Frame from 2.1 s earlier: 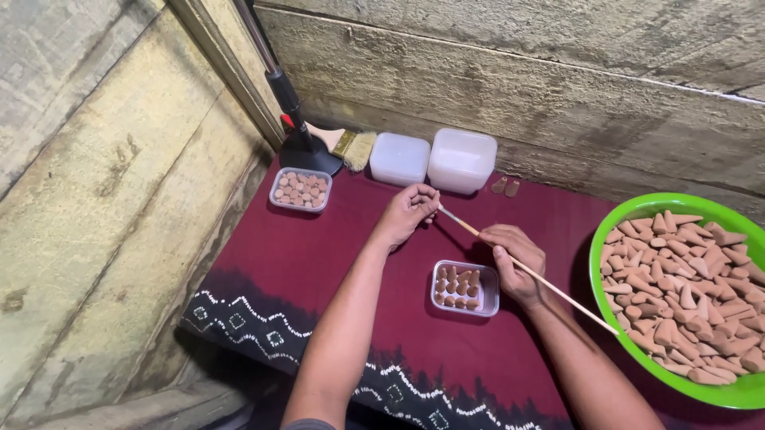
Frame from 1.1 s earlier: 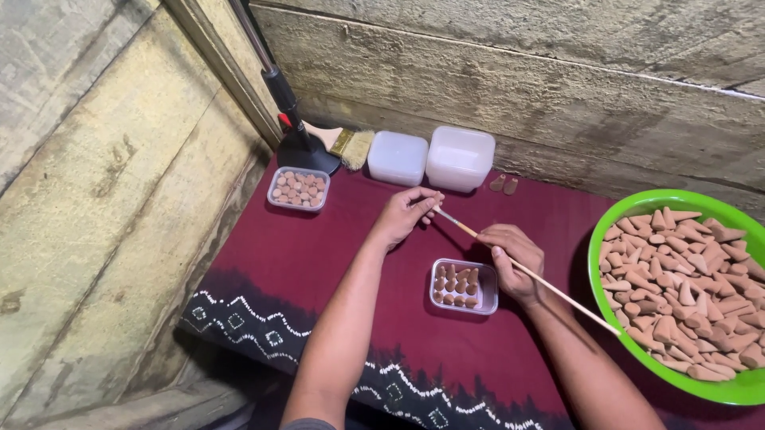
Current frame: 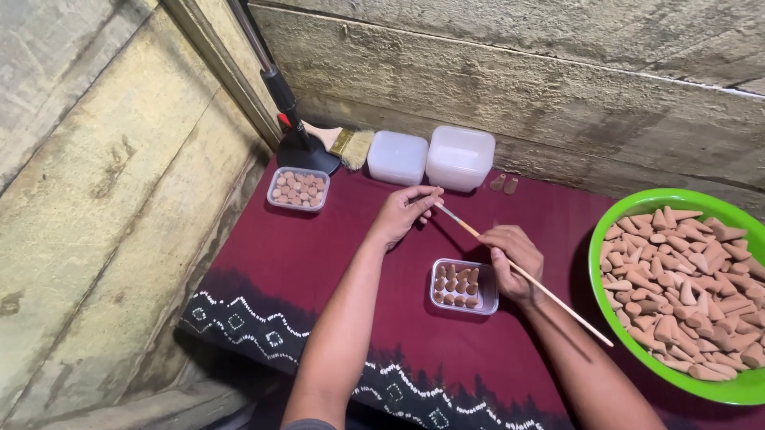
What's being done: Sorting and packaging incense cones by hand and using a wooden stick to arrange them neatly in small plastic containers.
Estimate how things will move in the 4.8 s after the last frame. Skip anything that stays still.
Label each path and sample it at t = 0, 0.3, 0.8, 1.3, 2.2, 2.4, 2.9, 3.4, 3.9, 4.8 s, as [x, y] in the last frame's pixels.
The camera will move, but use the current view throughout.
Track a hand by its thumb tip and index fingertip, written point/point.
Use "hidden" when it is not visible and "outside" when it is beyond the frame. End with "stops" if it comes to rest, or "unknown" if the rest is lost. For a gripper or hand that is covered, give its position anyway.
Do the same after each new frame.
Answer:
long thin wooden paintbrush: [524, 274] [516, 268] [514, 264] [524, 259] [530, 256] [529, 253] [529, 258] [526, 266] [523, 268] [516, 266]
right hand: [495, 248]/[479, 240] [493, 243]/[479, 233] [490, 239]/[479, 228] [504, 237]/[492, 230] [504, 234]/[494, 232] [510, 232]/[497, 228] [508, 236]/[496, 233] [500, 241]/[488, 237] stops

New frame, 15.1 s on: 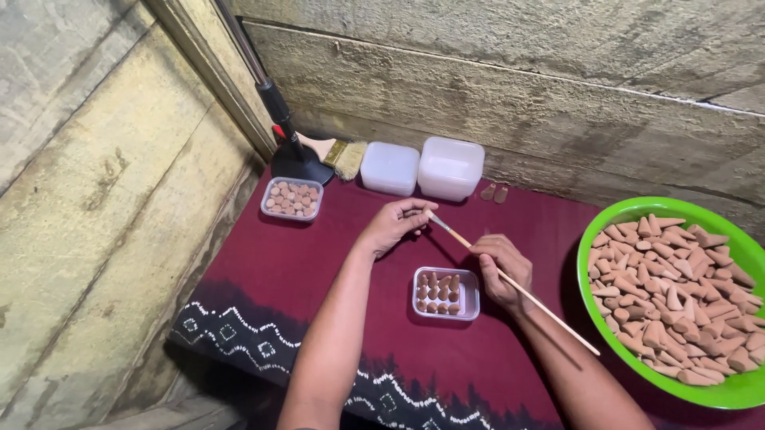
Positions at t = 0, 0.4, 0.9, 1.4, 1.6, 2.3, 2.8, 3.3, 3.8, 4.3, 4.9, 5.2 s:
long thin wooden paintbrush: [513, 283] [513, 287] [510, 285] [517, 285] [516, 277] [531, 265] [531, 266] [510, 280] [512, 281] [524, 283] [570, 349] [557, 349]
brown incense cone: [427, 213] [428, 213] [426, 210] [422, 214] [419, 207] [425, 211] [426, 211] [424, 210] [423, 213] [418, 206] [428, 211] [418, 234]
left hand: [429, 216]/[434, 204] [427, 217]/[431, 209] [428, 218]/[431, 212] [426, 212]/[426, 206] [416, 202]/[416, 192] [425, 214]/[425, 202] [424, 214]/[426, 202] [422, 211]/[424, 200] [421, 212]/[423, 202] [417, 200]/[419, 198] [422, 212]/[428, 199] [411, 244]/[409, 230]
right hand: [482, 253]/[470, 252] [481, 255]/[469, 255] [485, 253]/[472, 249] [483, 254]/[470, 257] [487, 246]/[473, 244] [497, 239]/[485, 237] [494, 239]/[485, 238] [474, 252]/[467, 249] [476, 253]/[469, 249] [484, 250]/[477, 247] [528, 307]/[518, 301] [521, 311]/[512, 303]

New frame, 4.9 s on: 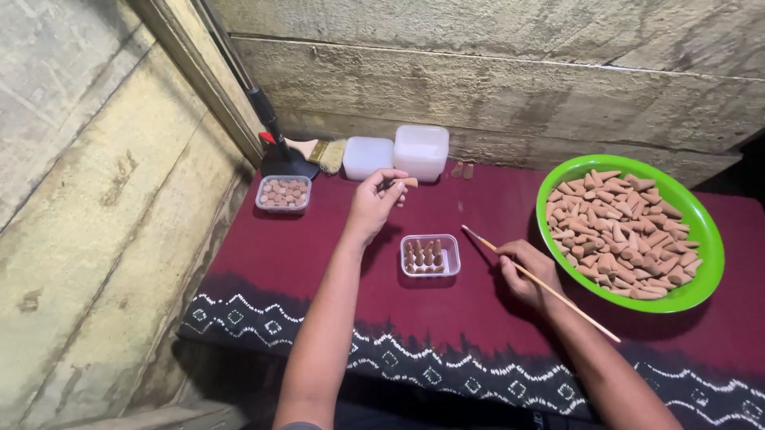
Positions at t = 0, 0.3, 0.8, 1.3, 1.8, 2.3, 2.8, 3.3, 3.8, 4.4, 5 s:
long thin wooden paintbrush: [540, 283] [531, 286] [509, 304] [501, 308] stops
brown incense cone: [408, 182] [401, 201] [419, 231] [456, 242] [456, 243] [445, 242] [443, 242] hidden hidden hidden [445, 244]
left hand: [402, 183]/[406, 172] [396, 210]/[393, 199] [412, 234]/[416, 220] [449, 249]/[446, 240] [409, 201]/[404, 214] [410, 213]/[412, 218] [413, 219]/[416, 221] [413, 220]/[416, 222] [412, 220]/[415, 222] [413, 220]/[416, 223] [397, 207]/[403, 217]
right hand: [503, 256]/[494, 252] [498, 261]/[489, 255] [499, 272]/[481, 266] [472, 257]/[467, 224] [460, 244]/[459, 235] [450, 250]/[447, 239] [447, 249]/[448, 246] [445, 248]/[450, 247] [449, 246]/[453, 245] [448, 247]/[453, 242] [485, 270]/[487, 264]

